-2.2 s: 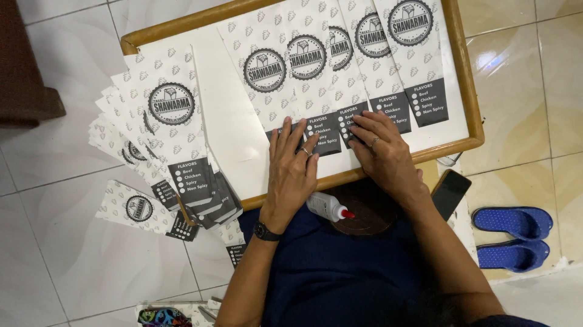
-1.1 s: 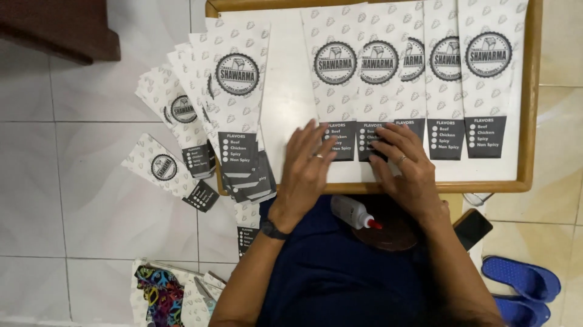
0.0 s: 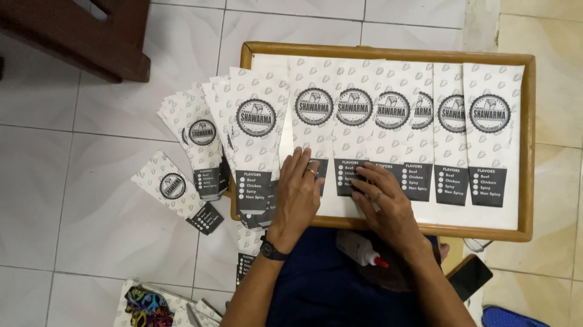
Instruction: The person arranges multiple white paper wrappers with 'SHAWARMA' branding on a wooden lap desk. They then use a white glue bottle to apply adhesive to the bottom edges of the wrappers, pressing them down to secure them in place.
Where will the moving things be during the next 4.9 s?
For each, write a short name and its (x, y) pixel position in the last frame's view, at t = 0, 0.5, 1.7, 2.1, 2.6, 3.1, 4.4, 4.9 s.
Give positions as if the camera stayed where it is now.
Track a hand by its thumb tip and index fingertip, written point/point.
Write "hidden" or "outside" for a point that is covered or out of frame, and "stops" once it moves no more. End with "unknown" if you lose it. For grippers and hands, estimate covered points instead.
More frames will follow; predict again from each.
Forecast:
white shawarma paper wrapper: (255, 139) (255, 139) (255, 139) (255, 139) (255, 139) (255, 139) (136, 167) (142, 176)
stack of shawarma paper wrappers: (244, 144) (244, 144) (244, 144) (244, 144) (244, 144) (244, 144) (143, 170) (144, 180)
left hand: (322, 179)/(316, 164) (313, 194)/(313, 190) (312, 194)/(310, 195) (310, 193)/(306, 194) (312, 189)/(306, 193) (303, 190)/(310, 184) (146, 192)/(134, 188) (157, 196)/(136, 190)
right hand: (351, 191)/(350, 181) (334, 195)/(333, 190) (319, 190)/(321, 191) (319, 193)/(322, 194) (322, 189)/(325, 193) (327, 189)/(323, 189) (323, 191)/(319, 186) (325, 190)/(318, 186)

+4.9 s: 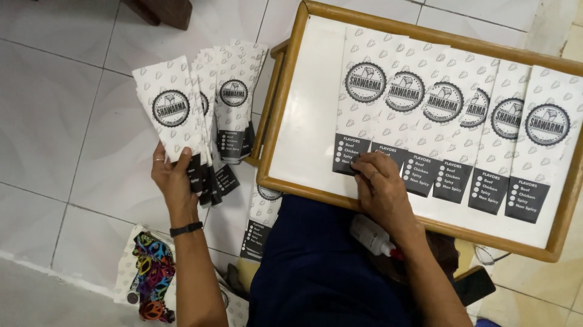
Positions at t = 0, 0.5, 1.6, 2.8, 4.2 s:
white shawarma paper wrapper: (175, 124) (216, 105) (332, 97) stops
stack of shawarma paper wrappers: (179, 127) (234, 107) stops
left hand: (186, 148)/(165, 138) (213, 123)/(205, 123) (318, 135)/(316, 129) (312, 171)/(315, 166) (303, 161)/(310, 157)
right hand: (358, 173)/(352, 167) (356, 174)/(352, 169) (361, 172)/(354, 163) (319, 165)/(322, 167) (329, 168)/(327, 167)

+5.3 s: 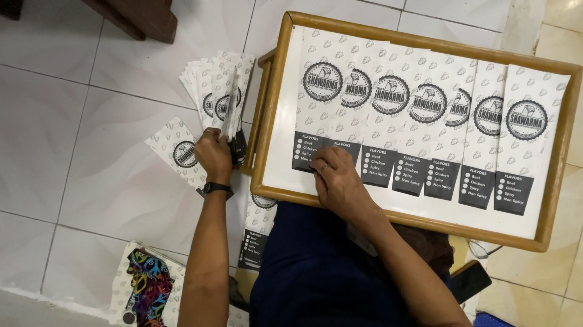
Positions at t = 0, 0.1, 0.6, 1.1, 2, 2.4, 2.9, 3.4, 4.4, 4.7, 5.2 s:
white shawarma paper wrapper: (227, 116) (227, 113) (234, 91) (290, 101) (290, 96) stops
left hand: (224, 138)/(220, 135) (223, 135)/(217, 134) (224, 115)/(222, 111) (288, 126)/(286, 120) (276, 140)/(275, 134) (275, 161)/(275, 154) (272, 168)/(274, 164) (275, 167)/(272, 165) (277, 170)/(270, 167) (276, 163)/(272, 166) (270, 161)/(273, 154)
right hand: (317, 169)/(311, 167) (316, 170)/(309, 165) (316, 169)/(306, 162) (331, 164)/(325, 162) (308, 169)/(306, 163) (283, 172)/(286, 166) (283, 168)/(286, 166) (282, 168)/(285, 165) (284, 166)/(287, 166) (285, 163)/(289, 166) (292, 166)/(291, 161)

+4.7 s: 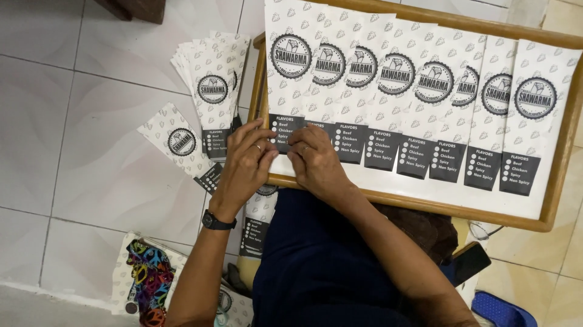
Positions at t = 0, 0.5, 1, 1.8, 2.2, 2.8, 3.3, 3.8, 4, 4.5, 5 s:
white glue bottle with red tip: (373, 225) (373, 225) (373, 225) (373, 225) (373, 225) (374, 223) (365, 223) outside outside (577, 212) (570, 216)
left hand: (278, 151)/(274, 154) (271, 149)/(274, 142) (271, 147)/(278, 137) (311, 157)/(318, 148) (320, 156)/(325, 146) (342, 157)/(346, 151) (450, 153)/(455, 134) (506, 180)/(510, 178) (511, 189)/(513, 182) (496, 200)/(513, 179) (495, 200)/(510, 177)
right hand: (287, 151)/(291, 154) (294, 153)/(293, 149) (292, 151)/(291, 149) (358, 156)/(360, 147) (348, 159)/(350, 148) (378, 225)/(382, 211) (359, 232)/(369, 221) outside outside (561, 214)/outside (559, 220)/outside

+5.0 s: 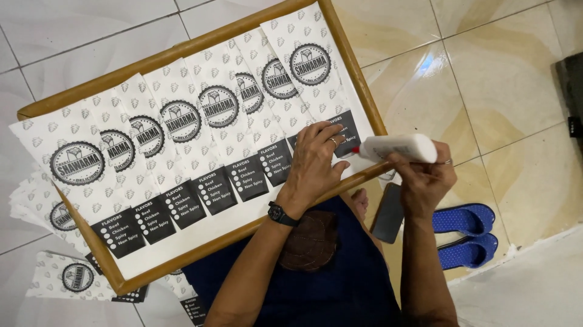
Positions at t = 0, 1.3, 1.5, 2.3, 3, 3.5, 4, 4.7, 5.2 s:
white glue bottle with red tip: (395, 150) (468, 184) (403, 155) (396, 149) (393, 152) (437, 181) (396, 154) (393, 151) (390, 153)
right hand: (395, 154)/(420, 143) (427, 169)/(465, 166) (392, 162)/(420, 149) (394, 152)/(412, 143) (390, 154)/(409, 147) (417, 172)/(448, 166) (386, 156)/(412, 150) (381, 150)/(409, 144) (380, 155)/(406, 150)

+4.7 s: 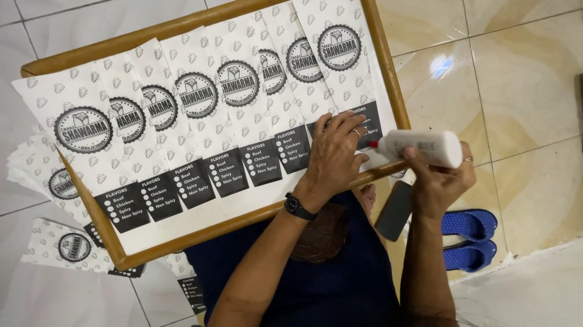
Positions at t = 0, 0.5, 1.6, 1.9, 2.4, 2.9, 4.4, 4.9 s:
white glue bottle with red tip: (419, 148) (417, 150) (434, 150) (411, 151) (406, 150) (409, 150) (394, 154) (393, 156)
left hand: (365, 158)/(364, 133) (367, 156)/(364, 131) (368, 145)/(365, 132) (354, 135)/(365, 133) (348, 132)/(364, 133) (347, 134)/(366, 128) (329, 164)/(325, 149) (328, 169)/(324, 149)
right hand: (405, 146)/(435, 143) (405, 151)/(432, 148) (425, 150)/(450, 154) (400, 150)/(430, 146) (396, 150)/(426, 146) (401, 150)/(425, 148) (380, 156)/(407, 149) (379, 159)/(404, 150)

